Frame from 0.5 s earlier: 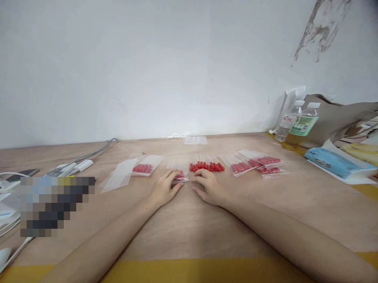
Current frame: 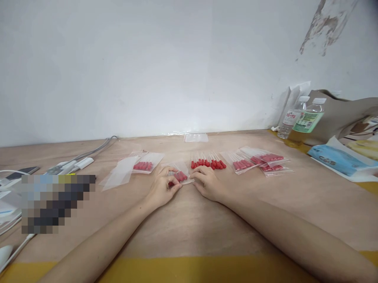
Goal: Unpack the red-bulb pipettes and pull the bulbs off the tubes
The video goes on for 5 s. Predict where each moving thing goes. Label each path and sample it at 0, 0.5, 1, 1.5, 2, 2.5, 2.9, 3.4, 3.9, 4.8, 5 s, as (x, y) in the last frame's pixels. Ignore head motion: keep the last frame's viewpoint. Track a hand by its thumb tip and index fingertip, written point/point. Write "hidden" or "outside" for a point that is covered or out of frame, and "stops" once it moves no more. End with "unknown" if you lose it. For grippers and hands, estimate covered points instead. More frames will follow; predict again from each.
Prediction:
clear zip bag: (178, 173) (179, 174) (176, 172) (179, 176) (184, 184) stops
bunch of red-bulb pipettes: hidden hidden hidden hidden hidden hidden (189, 181) (197, 171) (216, 148) (221, 155) (221, 156)
left hand: (181, 183)/(179, 188) (184, 186)/(180, 188) (185, 179)/(186, 183) (179, 173)/(179, 177) (183, 191)/(187, 177) (184, 189)/(186, 176) stops
right hand: (196, 182)/(189, 180) (193, 182)/(188, 184) (190, 180)/(188, 184) (188, 186)/(187, 189) (198, 178)/(196, 178) (195, 185)/(192, 180) (189, 188)/(186, 183) (201, 169)/(202, 168) (217, 149)/(216, 146) (222, 158)/(219, 155) (222, 160)/(219, 156)

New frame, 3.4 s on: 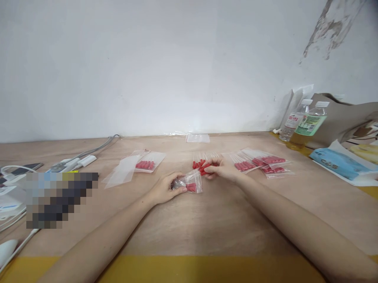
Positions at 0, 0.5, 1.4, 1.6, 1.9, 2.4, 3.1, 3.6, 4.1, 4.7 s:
clear zip bag: (188, 182) (188, 182) (188, 182) (188, 182) (188, 182) (188, 182) (187, 185) (187, 182) (185, 183) (179, 181)
bunch of red-bulb pipettes: (199, 171) (218, 149) (223, 156) (222, 157) (222, 160) (222, 161) hidden hidden hidden hidden
bunch of red-bulb pipettes: (188, 187) (189, 187) (189, 187) (188, 187) (188, 187) (189, 187) (190, 187) (202, 166) (216, 151) (206, 162)
left hand: (186, 189)/(187, 176) (187, 188)/(187, 177) (187, 189)/(186, 177) (187, 189)/(186, 177) (187, 188)/(186, 177) (187, 189)/(186, 177) (186, 189)/(190, 175) (184, 193)/(186, 175) (181, 188)/(190, 178) (177, 176)/(176, 169)
right hand: (203, 170)/(204, 168) (219, 150)/(218, 147) (224, 159)/(221, 156) (223, 161)/(221, 157) (223, 162)/(222, 161) (224, 155)/(224, 157) (193, 193)/(192, 190) (209, 169)/(205, 163) (214, 153)/(215, 150) (203, 168)/(202, 168)

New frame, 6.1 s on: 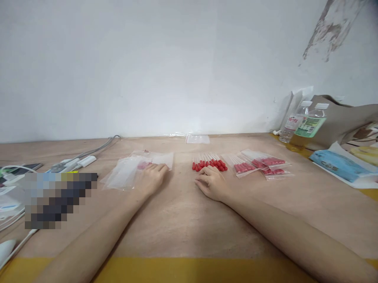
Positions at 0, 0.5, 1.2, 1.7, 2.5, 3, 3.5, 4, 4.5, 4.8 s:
clear zip bag: (161, 162) (177, 169) (179, 173) (178, 173) (180, 176) (180, 186) (178, 185) (180, 182) (180, 183) (175, 183)
bunch of red-bulb pipettes: hidden hidden hidden hidden hidden hidden hidden (186, 182) (187, 181) (196, 172)
left hand: (164, 171)/(168, 171) (178, 180)/(182, 180) (185, 185)/(182, 187) (185, 184)/(182, 186) (178, 175)/(178, 175) (180, 193)/(185, 180) (180, 190)/(180, 182) (178, 187)/(183, 183) (176, 187)/(182, 182) (166, 187)/(172, 186)
right hand: (198, 181)/(198, 183) (197, 182)/(194, 179) (194, 182)/(191, 185) (190, 182)/(189, 184) (189, 192)/(189, 190) (191, 189)/(188, 180) (188, 189)/(183, 186) (193, 184)/(190, 185) (189, 185)/(187, 180) (202, 168)/(204, 169)

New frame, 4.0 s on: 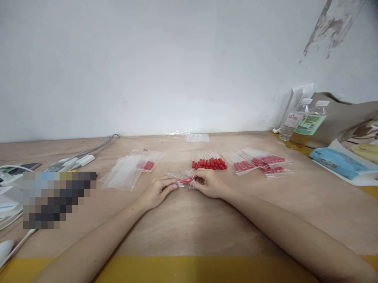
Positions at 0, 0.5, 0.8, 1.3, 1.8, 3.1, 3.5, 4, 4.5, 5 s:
clear zip bag: (180, 181) (179, 181) (175, 181) (174, 182) (174, 182) (176, 185) (174, 185) (174, 183) (179, 183) (187, 187)
bunch of red-bulb pipettes: (185, 181) (187, 180) (196, 171) (192, 154) (189, 162) stops
bunch of red-bulb pipettes: hidden hidden (175, 183) (174, 182) (174, 183) (180, 185) (197, 162) hidden hidden hidden
left hand: (178, 186)/(183, 181) (176, 186)/(182, 181) (166, 186)/(172, 185) (168, 172)/(171, 167) (185, 153)/(188, 157) (172, 190)/(179, 175) (169, 192)/(176, 175) (172, 196)/(178, 177) (177, 201)/(181, 177) (179, 203)/(185, 180)
right hand: (193, 182)/(190, 183) (189, 183)/(187, 179) (202, 166)/(204, 167) (191, 156)/(190, 156) (195, 163)/(192, 164) (182, 189)/(183, 185) (204, 157)/(203, 154) unknown

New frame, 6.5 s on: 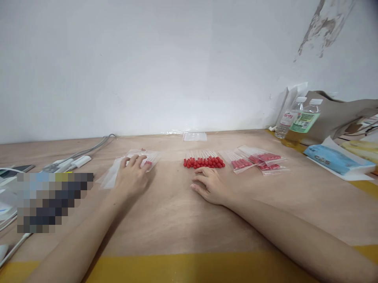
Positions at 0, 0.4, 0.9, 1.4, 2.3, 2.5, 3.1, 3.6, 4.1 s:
clear zip bag: (149, 160) (162, 162) (176, 178) (198, 188) (205, 199) (206, 200) (206, 203) (203, 197) (200, 193)
left hand: (146, 173)/(151, 167) (158, 169)/(162, 170) (158, 166)/(156, 168) (188, 187)/(184, 180) (192, 189)/(192, 186) (184, 188)/(191, 183) (187, 190)/(186, 196) (183, 191)/(185, 197) (179, 190)/(188, 192)
right hand: (194, 186)/(193, 182) (194, 187)/(193, 182) (198, 180)/(198, 162) (209, 173)/(204, 170) (194, 184)/(189, 187) (196, 182)/(193, 186) (191, 192)/(191, 194) (193, 184)/(193, 189) (202, 181)/(201, 181)

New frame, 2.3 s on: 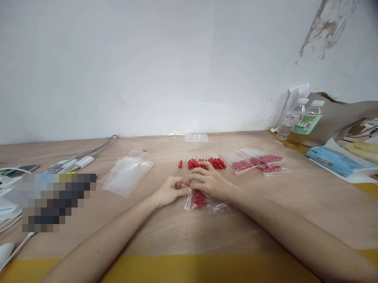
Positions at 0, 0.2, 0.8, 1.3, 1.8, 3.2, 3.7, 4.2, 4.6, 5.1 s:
clear zip bag: (206, 200) (207, 201) (206, 204) (204, 198) (201, 194) (199, 189) (199, 189) (194, 188) stops
bunch of red-bulb pipettes: hidden hidden hidden hidden hidden (191, 192) (190, 190) (173, 182) (147, 156) (176, 163)
left hand: (193, 190)/(193, 187) (185, 189)/(192, 184) (188, 191)/(187, 197) (184, 192)/(186, 198) (180, 191)/(189, 193) (190, 198)/(195, 190) (187, 195)/(193, 191) (167, 181)/(170, 178) (144, 158)/(144, 156) (179, 166)/(176, 159)
right hand: (195, 185)/(190, 188) (197, 183)/(194, 187) (192, 193)/(192, 195) (194, 185)/(194, 190) (203, 182)/(202, 183) (209, 195)/(203, 190) (208, 195)/(201, 188) (209, 195)/(204, 188) stops

